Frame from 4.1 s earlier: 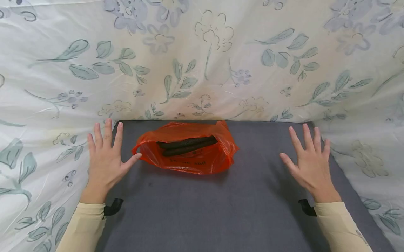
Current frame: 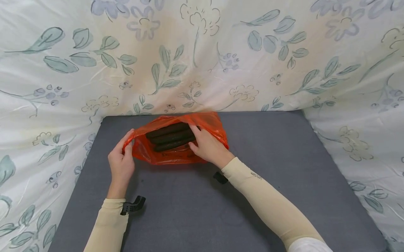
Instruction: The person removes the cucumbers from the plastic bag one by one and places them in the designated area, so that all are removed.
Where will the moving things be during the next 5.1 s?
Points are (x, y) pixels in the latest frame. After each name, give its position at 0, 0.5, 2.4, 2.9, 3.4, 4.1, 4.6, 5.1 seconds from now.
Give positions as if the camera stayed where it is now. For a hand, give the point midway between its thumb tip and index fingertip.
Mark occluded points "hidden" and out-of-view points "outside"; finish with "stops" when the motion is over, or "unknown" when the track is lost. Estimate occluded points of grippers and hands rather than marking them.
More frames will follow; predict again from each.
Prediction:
dark green cucumber: (177, 136) (177, 136) (177, 136) (178, 137) (178, 138) (178, 139) (176, 141) (173, 146)
left hand: (132, 135) (137, 132) (140, 134) (140, 134) (138, 133) (138, 133) (137, 135) (138, 139)

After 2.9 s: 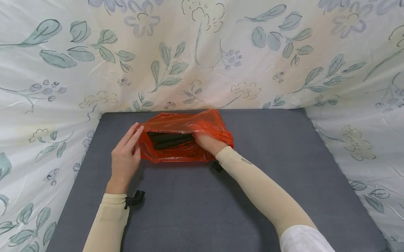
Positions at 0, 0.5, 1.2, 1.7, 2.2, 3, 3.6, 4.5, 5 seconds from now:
dark green cucumber: (179, 137) (179, 137) (180, 139) (178, 140) (175, 146) (168, 156) (162, 166) (172, 186) (170, 192)

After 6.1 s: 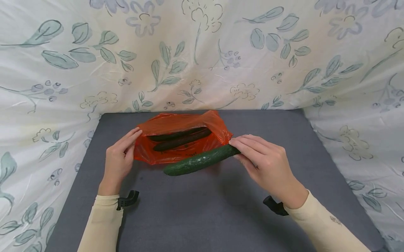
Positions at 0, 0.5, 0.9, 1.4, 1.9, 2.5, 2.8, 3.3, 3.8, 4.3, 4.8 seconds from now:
dark green cucumber: (213, 157) (236, 133) (249, 125) (260, 122) (261, 118) (262, 118) (262, 119) (262, 122) (261, 123) (259, 125) (259, 127)
left hand: (137, 136) (138, 131) (135, 127) (135, 123) (135, 125) stops
right hand: (234, 148) (254, 136) (266, 131) (277, 127) (278, 123) (277, 121) (275, 122) (274, 124) (273, 125) (270, 127) (268, 129)

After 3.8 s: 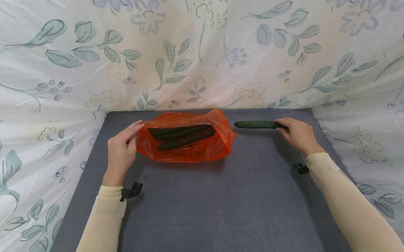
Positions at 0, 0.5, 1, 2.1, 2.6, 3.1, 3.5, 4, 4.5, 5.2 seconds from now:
dark green cucumber: (267, 125) (265, 127) (265, 129) (267, 133) stops
right hand: (279, 125) (277, 127) (274, 130) (274, 133) (271, 130) (269, 127) (263, 128) (254, 130) (238, 132) (206, 148)

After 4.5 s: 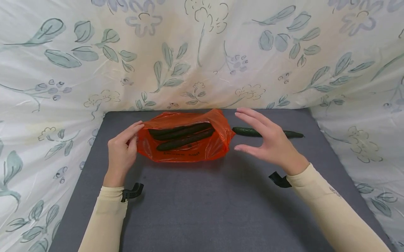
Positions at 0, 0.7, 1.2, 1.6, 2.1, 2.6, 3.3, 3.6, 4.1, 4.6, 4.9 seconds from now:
right hand: (237, 133) (205, 149) (189, 151) (182, 149) (179, 147) (182, 158) (184, 140) (182, 133) (182, 127) (184, 124) (184, 120)

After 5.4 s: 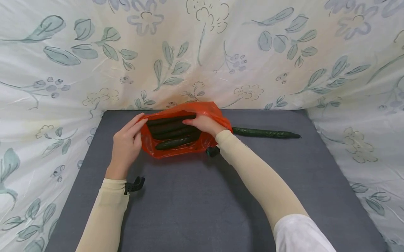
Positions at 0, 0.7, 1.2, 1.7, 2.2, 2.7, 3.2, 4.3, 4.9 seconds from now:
red plastic bag: (186, 130) (184, 125) (186, 125) (184, 127) (178, 125) (179, 127) (179, 128) (182, 130) (183, 130)
left hand: (143, 123) (139, 113) (144, 117) (143, 117) (132, 105) (137, 113) (139, 121) stops
right hand: (185, 115) (192, 115) (189, 116) (185, 118) (186, 117) (183, 118) (179, 125) stops

